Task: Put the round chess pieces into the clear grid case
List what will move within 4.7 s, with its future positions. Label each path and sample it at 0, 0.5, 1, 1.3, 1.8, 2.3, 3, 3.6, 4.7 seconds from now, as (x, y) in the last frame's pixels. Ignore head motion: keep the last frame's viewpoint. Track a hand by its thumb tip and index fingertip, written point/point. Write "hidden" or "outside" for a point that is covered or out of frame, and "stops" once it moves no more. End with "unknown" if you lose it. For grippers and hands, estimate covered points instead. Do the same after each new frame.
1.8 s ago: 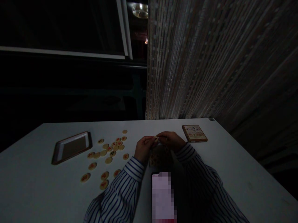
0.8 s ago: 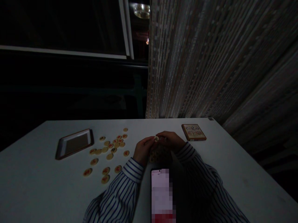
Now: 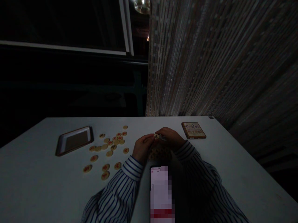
round yellowish chess piece: (157, 136) (158, 136) (162, 138) (163, 140) hidden hidden hidden hidden hidden
left hand: (156, 138)/(155, 135) (151, 140)/(151, 138) (149, 147)/(150, 143) (149, 149)/(150, 143) stops
right hand: (157, 140)/(155, 135) (159, 141)/(156, 135) (163, 142)/(161, 137) (165, 144)/(161, 139) (164, 145)/(162, 142) (163, 146)/(164, 145) stops

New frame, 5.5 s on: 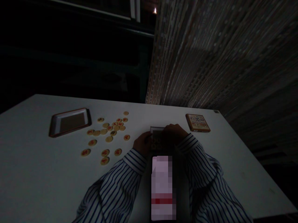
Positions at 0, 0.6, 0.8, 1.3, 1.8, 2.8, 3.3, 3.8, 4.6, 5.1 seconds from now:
left hand: (150, 139)/(152, 133) (151, 139)/(153, 134) (151, 139)/(153, 134) (151, 139)/(153, 134) (150, 139)/(152, 134) (145, 133)/(145, 128) (112, 127)/(112, 124) (88, 138)/(89, 137) (76, 131)/(81, 129) (82, 139)/(88, 135)
right hand: (165, 136)/(165, 135) (165, 136)/(164, 135) (168, 135)/(167, 133) (171, 136)/(169, 134) (170, 136)/(169, 136) (176, 125)/(173, 124) (176, 125)/(172, 123) (171, 128)/(166, 125) (151, 130)/(151, 128) (114, 143)/(110, 140)

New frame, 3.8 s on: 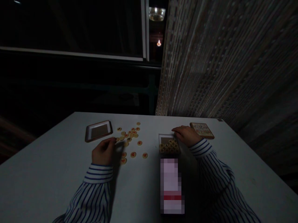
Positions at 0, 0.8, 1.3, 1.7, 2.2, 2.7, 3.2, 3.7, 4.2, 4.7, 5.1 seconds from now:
round yellowish chess piece: (126, 144) (126, 144) (126, 144) (123, 144) (120, 143) (117, 140) stops
left hand: (115, 140)/(115, 140) (105, 136)/(107, 135) (108, 142)/(112, 140) (101, 140)/(103, 137) (106, 141)/(108, 138) (115, 144)/(115, 137) (116, 144)/(115, 140) (115, 141)/(113, 139) (116, 143)/(114, 138) (115, 143)/(114, 139) (115, 142)/(114, 140)
right hand: (176, 133)/(172, 131) (160, 134)/(159, 133) (131, 146)/(127, 144) (124, 146)/(125, 146) (118, 144)/(118, 143) (116, 138)/(115, 139) (117, 138)/(117, 140) (119, 136)/(119, 137) (117, 140)/(117, 140) (119, 140)/(118, 141) (124, 139)/(124, 139)

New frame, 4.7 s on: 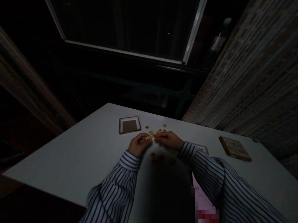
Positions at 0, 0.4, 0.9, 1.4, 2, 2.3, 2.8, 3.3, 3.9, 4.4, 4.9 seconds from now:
round yellowish chess piece: (149, 138) (151, 138) (161, 144) (173, 144) (181, 146) (185, 144) (194, 144) (197, 143) (194, 144) (192, 144) (195, 143)
left hand: (152, 141)/(149, 137) (153, 140)/(150, 138) (164, 142)/(162, 141) (175, 143)/(173, 140) (185, 144)/(182, 141) (190, 145)/(185, 140) (199, 147)/(193, 140) (200, 145)/(196, 140) (195, 145)/(193, 142) (194, 144)/(192, 141) (190, 145)/(188, 143)
right hand: (156, 139)/(153, 139) (162, 140)/(159, 139) (171, 141)/(168, 140) (185, 143)/(180, 140) (198, 143)/(191, 139) (200, 144)/(193, 141) (204, 145)/(198, 141) (203, 144)/(198, 141) (199, 146)/(196, 144) (196, 148)/(192, 142) (197, 146)/(194, 141)

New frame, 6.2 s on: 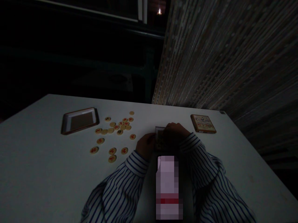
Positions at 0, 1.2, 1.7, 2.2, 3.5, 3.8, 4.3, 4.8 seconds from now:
right hand: (166, 135)/(166, 134) (166, 136)/(166, 135) (166, 136)/(166, 135) (167, 137)/(167, 135) (167, 136)/(166, 135) (166, 136)/(167, 135) (170, 133)/(167, 129) (179, 138)/(175, 133)

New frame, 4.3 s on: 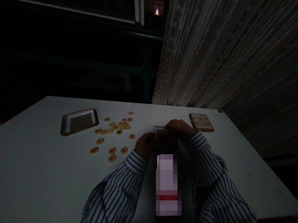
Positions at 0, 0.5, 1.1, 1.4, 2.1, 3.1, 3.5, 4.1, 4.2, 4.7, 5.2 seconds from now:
left hand: (155, 139)/(155, 134) (155, 142)/(155, 138) (156, 148)/(158, 144) (157, 149)/(158, 143) (157, 150)/(158, 144) (154, 149)/(155, 146) (155, 151)/(156, 150) (141, 157)/(144, 156) (134, 155)/(137, 154) (79, 147)/(85, 144) (95, 122)/(100, 121)
right hand: (169, 132)/(166, 129) (177, 137)/(174, 132) (178, 143)/(175, 137) (178, 143)/(174, 137) (178, 143)/(174, 137) (180, 142)/(177, 139) (181, 140)/(179, 139) (178, 140)/(176, 139) (175, 139)/(174, 138) (156, 136)/(154, 135) (138, 122)/(138, 123)

